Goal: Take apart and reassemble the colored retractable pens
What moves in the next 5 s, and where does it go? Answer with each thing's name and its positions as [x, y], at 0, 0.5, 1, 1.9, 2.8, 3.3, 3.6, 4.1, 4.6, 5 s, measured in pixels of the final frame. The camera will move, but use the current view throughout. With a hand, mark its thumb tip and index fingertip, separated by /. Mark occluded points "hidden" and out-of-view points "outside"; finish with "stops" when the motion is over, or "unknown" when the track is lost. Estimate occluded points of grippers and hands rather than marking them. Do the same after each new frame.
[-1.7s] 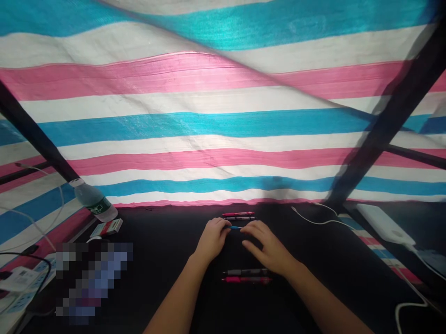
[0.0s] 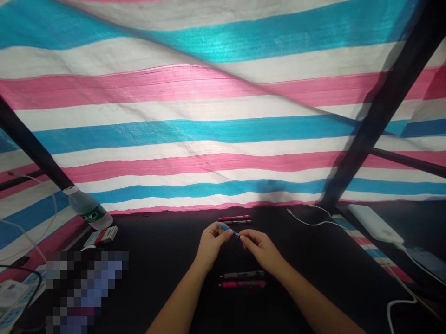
blue retractable pen: [233, 232] [232, 235] [236, 239] [237, 233] [243, 234] [240, 235] [231, 227] [233, 226] [237, 229] [240, 231]
left hand: [232, 230]/[228, 230] [232, 233]/[230, 234] [236, 242]/[238, 240] [236, 230]/[237, 232] [240, 236]/[239, 235] [240, 233]/[240, 234] [231, 226]/[231, 227] [232, 229]/[232, 226] [234, 230]/[233, 227] [237, 231]/[235, 229]
right hand: [240, 236]/[237, 242] [241, 236]/[238, 239] [240, 239]/[236, 242] [245, 233]/[244, 234] [259, 219]/[255, 223] [243, 235]/[242, 238] [254, 221]/[253, 228] [256, 222]/[255, 224] [251, 225]/[250, 226] [247, 229]/[246, 230]

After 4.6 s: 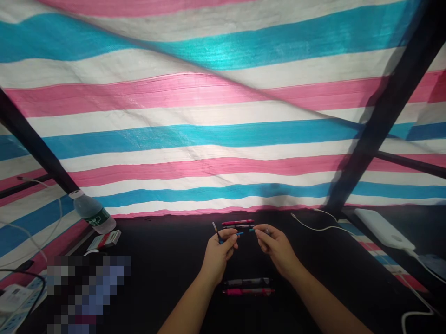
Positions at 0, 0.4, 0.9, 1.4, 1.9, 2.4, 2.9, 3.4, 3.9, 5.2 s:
blue retractable pen: [240, 234] [243, 235] [244, 237] [245, 240] [246, 238] [239, 242] [231, 237] [235, 241] [234, 234] [225, 238]
left hand: [238, 234]/[237, 232] [240, 235]/[238, 234] [240, 238]/[240, 236] [242, 240]/[242, 240] [241, 239]/[242, 239] [243, 243]/[244, 230] [238, 240]/[240, 226] [244, 245]/[238, 234] [236, 236]/[238, 236] [236, 235]/[237, 234]
right hand: [255, 230]/[254, 231] [251, 234]/[250, 235] [250, 236]/[249, 238] [257, 227]/[251, 238] [258, 226]/[254, 233] [243, 250]/[241, 248] [258, 228]/[260, 242] [246, 246]/[240, 248] [240, 251]/[235, 255] [247, 246]/[242, 246]

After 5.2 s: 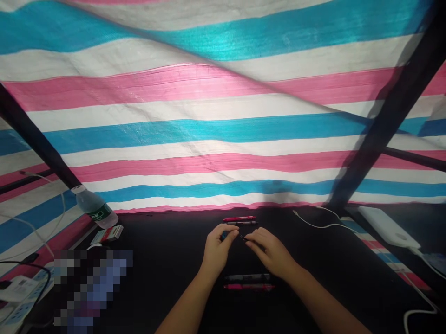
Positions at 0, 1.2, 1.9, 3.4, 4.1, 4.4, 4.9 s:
blue retractable pen: [226, 234] [221, 230] [225, 232] [235, 230] [238, 234] [242, 235] [237, 231]
left hand: [237, 231]/[238, 230] [229, 222]/[231, 229] [234, 226]/[235, 227] [238, 232]/[237, 228] [243, 238]/[241, 231] [248, 239]/[246, 233] [239, 231]/[237, 227]

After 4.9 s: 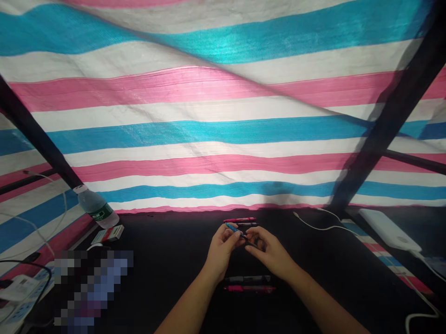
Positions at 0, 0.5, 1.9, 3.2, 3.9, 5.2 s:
blue retractable pen: [238, 232] [240, 232] [233, 225] [242, 233] [241, 232] [281, 229]
left hand: [241, 232]/[238, 228] [242, 234]/[240, 228] [228, 225]/[225, 219] [240, 233]/[238, 228] [239, 232]/[238, 228] [238, 239]/[236, 229]
right hand: [248, 247]/[245, 236] [249, 252]/[244, 225] [253, 238]/[247, 231] [254, 230]/[250, 244] [251, 235]/[252, 246] [301, 213]/[300, 230]

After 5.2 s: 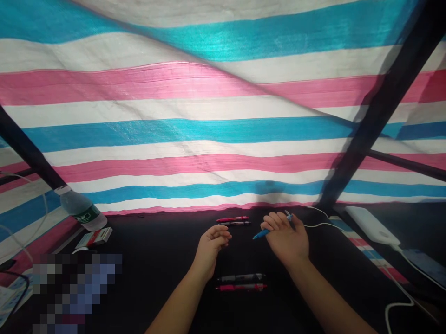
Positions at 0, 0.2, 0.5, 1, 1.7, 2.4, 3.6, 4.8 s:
blue retractable pen: [272, 228] [272, 228] [271, 228] [261, 233] [235, 266] [243, 273] stops
black and clear retractable pen: [235, 224] [235, 224] [235, 224] [235, 224] [235, 224] [235, 224] [237, 231] [239, 234]
left hand: [229, 239]/[227, 229] [229, 240]/[227, 230] [229, 241]/[228, 230] [244, 247]/[244, 237] [226, 267]/[229, 265] [238, 293]/[235, 275] [224, 235]/[229, 230] [231, 237]/[234, 234]
right hand: [291, 212]/[290, 228] [291, 213]/[292, 230] [291, 212]/[292, 230] [286, 213]/[277, 232] [244, 269]/[245, 271] [247, 230]/[241, 227] [251, 227]/[250, 234] [245, 230]/[244, 244]

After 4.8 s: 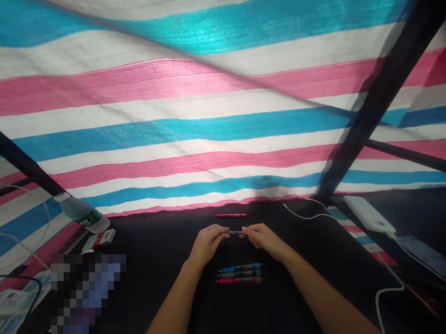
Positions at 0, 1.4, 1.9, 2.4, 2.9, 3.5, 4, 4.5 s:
black and clear retractable pen: [236, 232] [234, 238] [234, 237] [234, 233] [227, 230] [237, 235] [240, 231] [224, 234]
left hand: [228, 234]/[231, 231] [232, 241]/[234, 240] [230, 241]/[235, 240] [228, 236]/[230, 236] [227, 225]/[229, 231] [237, 234]/[239, 237] [235, 234]/[237, 236] [226, 228]/[228, 227]
right hand: [242, 226]/[242, 240] [238, 236]/[235, 240] [239, 238]/[234, 237] [238, 231]/[236, 234] [244, 225]/[242, 226] [240, 232]/[240, 231] [248, 223]/[246, 224] [254, 217]/[253, 223]

